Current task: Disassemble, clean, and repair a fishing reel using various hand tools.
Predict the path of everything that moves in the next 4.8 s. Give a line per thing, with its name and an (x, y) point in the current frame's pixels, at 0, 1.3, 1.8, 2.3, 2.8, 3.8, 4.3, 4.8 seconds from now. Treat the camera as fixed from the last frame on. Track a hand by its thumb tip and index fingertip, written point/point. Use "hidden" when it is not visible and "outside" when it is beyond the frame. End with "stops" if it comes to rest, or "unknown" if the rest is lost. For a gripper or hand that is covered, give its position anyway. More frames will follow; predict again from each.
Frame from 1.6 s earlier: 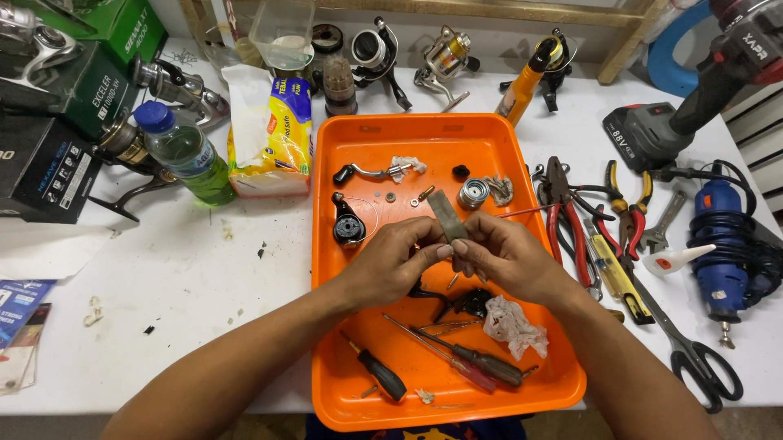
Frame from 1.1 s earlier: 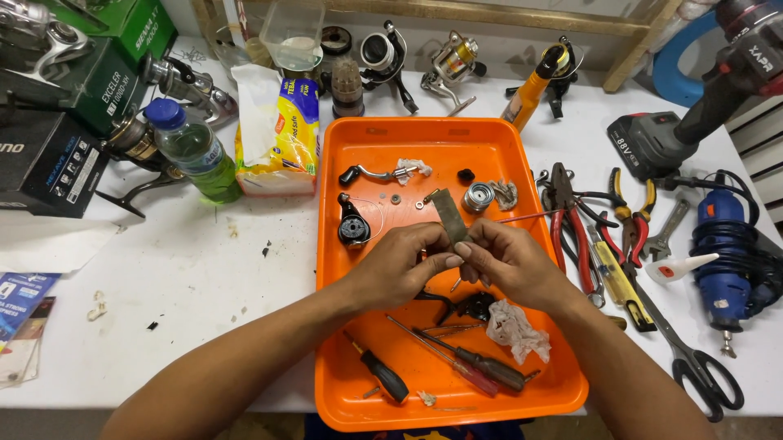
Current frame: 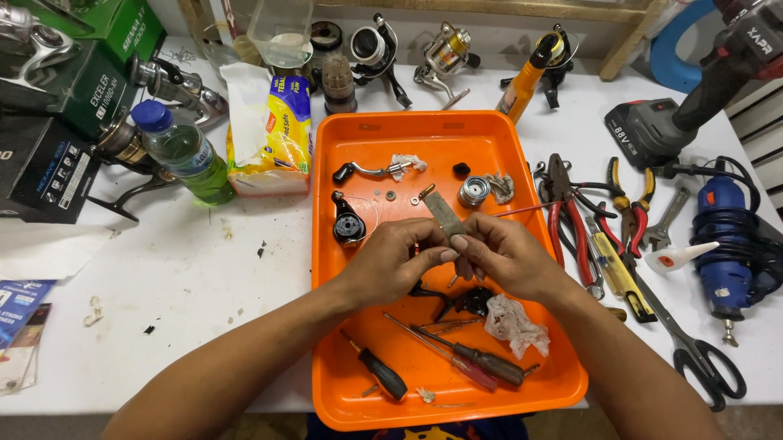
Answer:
left hand: (455, 251)/(451, 255) (451, 245)/(451, 249) (452, 251)/(449, 257) (450, 245)/(447, 253) (454, 253)/(448, 263) (471, 254)/(465, 265) (454, 250)/(450, 259) (449, 243)/(448, 249)

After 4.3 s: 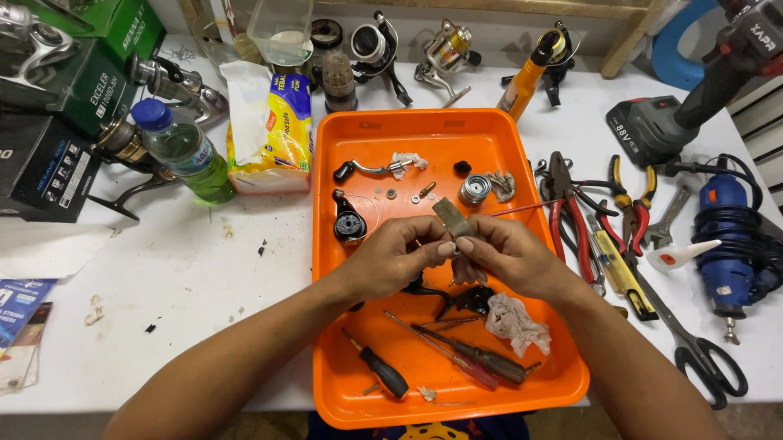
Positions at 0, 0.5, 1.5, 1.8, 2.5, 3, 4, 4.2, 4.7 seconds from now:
long grey sandpaper strip: (454, 222) (458, 213) (451, 217) (449, 216) (449, 218) (446, 215) (446, 215) (467, 207) (457, 223)
right hand: (456, 239)/(455, 258) (466, 228)/(462, 250) (458, 234)/(458, 244) (456, 235)/(459, 246) (452, 240)/(456, 246) (452, 241)/(454, 249) (456, 236)/(461, 249) (476, 213)/(471, 234) (456, 238)/(460, 254)

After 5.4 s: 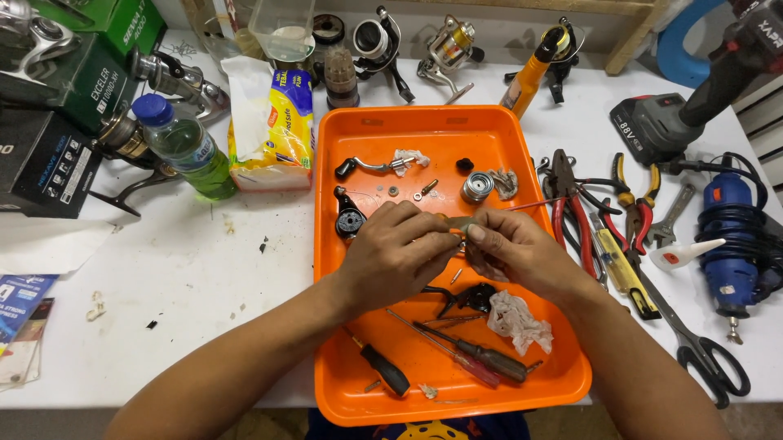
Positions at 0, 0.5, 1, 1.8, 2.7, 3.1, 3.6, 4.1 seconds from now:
long grey sandpaper strip: (460, 222) (453, 214) (462, 213) (464, 213) (456, 212) (459, 205) (459, 230) (468, 241)
small metal bearing: (462, 242) (461, 244) (460, 237) (449, 230) (452, 232) (448, 227) (443, 221) (448, 249)
left hand: (453, 240)/(452, 243) (457, 240)/(458, 231) (457, 241)/(460, 231) (445, 233)/(443, 232) (451, 238)/(450, 238) (444, 232)/(445, 235) (441, 220)/(441, 222) (447, 249)/(447, 250)
right hand: (471, 227)/(473, 250) (470, 228)/(465, 241) (468, 230)/(461, 240) (469, 223)/(454, 234) (462, 235)/(455, 233) (464, 233)/(454, 224) (467, 237)/(460, 232) (483, 226)/(472, 213)

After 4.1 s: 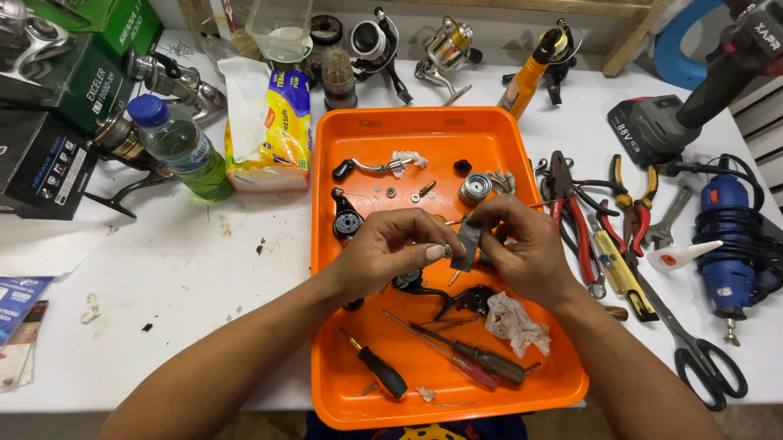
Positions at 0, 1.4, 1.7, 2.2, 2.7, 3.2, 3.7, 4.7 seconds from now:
long grey sandpaper strip: (466, 243) (486, 213) (526, 172) (476, 152) stops
small metal bearing: (447, 251) (447, 245) (426, 205) (417, 197) (422, 201) (422, 200) (420, 199) (349, 134)
crumpled white tissue: (516, 324) (516, 324) (516, 324) (516, 324) (502, 322) (534, 249) (487, 286) hidden
left hand: (445, 251)/(446, 252) (444, 246)/(450, 244) (421, 208)/(422, 214) (411, 198)/(408, 207) (417, 202)/(414, 209) (417, 200)/(412, 209) (416, 200)/(412, 209) (341, 138)/(344, 145)
right hand: (482, 227)/(471, 215) (493, 213)/(485, 209) (526, 172)/(526, 168) (507, 131)/(511, 115) (509, 346)/(512, 319) (557, 260)/(558, 222) (503, 277)/(494, 266) (432, 298)/(443, 292)

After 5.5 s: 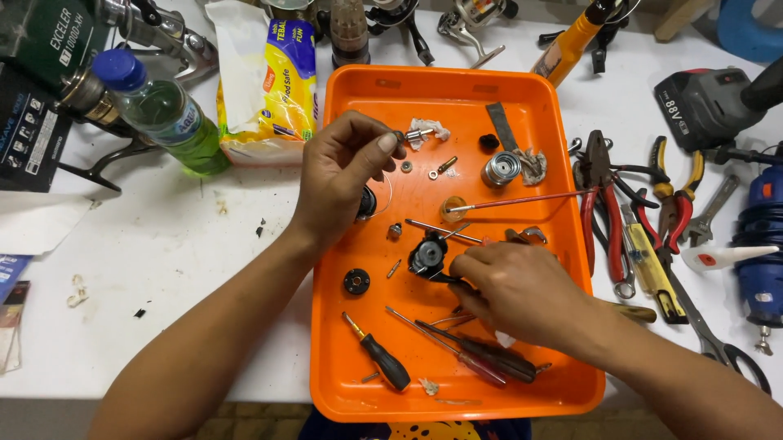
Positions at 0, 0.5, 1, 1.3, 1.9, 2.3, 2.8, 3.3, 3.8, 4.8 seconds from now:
small metal bearing: (399, 137) (430, 173) (432, 174) (431, 174) (445, 187) (469, 213) (468, 210) (459, 221) stops
crumpled white tissue: (504, 337) (496, 304) (519, 328) stops
small dark sandpaper piece: (513, 236) (513, 236) (508, 235) (505, 235) (498, 235) (480, 229) (480, 226) (477, 232) (474, 227) (469, 229)
black reel body with foot: (429, 257) (417, 271) stops
left hand: (393, 136)/(396, 140) (423, 175)/(421, 179) (426, 176)/(429, 178) (423, 174)/(428, 176) (442, 188)/(442, 188) (463, 214)/(465, 214) (462, 213)/(464, 215) (454, 225)/(456, 228) (455, 219)/(441, 232) (458, 222)/(454, 230)
right hand: (460, 289)/(464, 279) (485, 321)/(492, 294) (530, 243)/(522, 231) (529, 236)/(523, 233) (498, 226)/(493, 241) (476, 205)/(472, 222) (482, 222)/(472, 210) (485, 216)/(477, 219) (479, 230)/(487, 224) (462, 237)/(466, 216)

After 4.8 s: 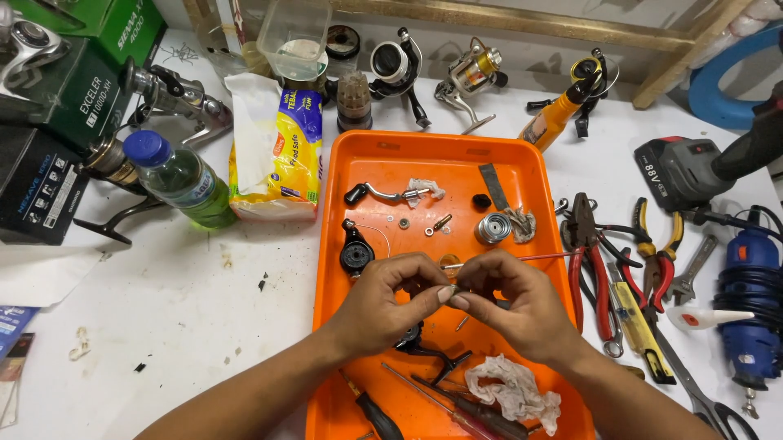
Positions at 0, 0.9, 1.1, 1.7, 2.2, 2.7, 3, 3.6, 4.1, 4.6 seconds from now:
small metal bearing: (454, 290) (457, 306) (454, 305) (455, 296) (454, 297) (454, 300) (454, 303) hidden hidden hidden
small dark sandpaper piece: (462, 291) (461, 318) (463, 319) (466, 315) (462, 315) (464, 318) (465, 320) (462, 330) (461, 333) hidden
left hand: (452, 291)/(448, 298) (453, 304)/(444, 310) (453, 303)/(444, 309) (452, 293)/(443, 302) (450, 295)/(444, 305) (451, 301)/(441, 305) (452, 303)/(443, 309) (452, 306)/(440, 311) (452, 308)/(438, 313) (469, 262)/(456, 272)
right hand: (456, 301)/(460, 280) (459, 316)/(461, 314) (459, 307)/(462, 316) (458, 302)/(458, 299) (455, 310)/(458, 308) (458, 304)/(459, 311) (459, 308)/(458, 316) (455, 318)/(457, 325) (450, 326)/(448, 325) (465, 279)/(465, 286)

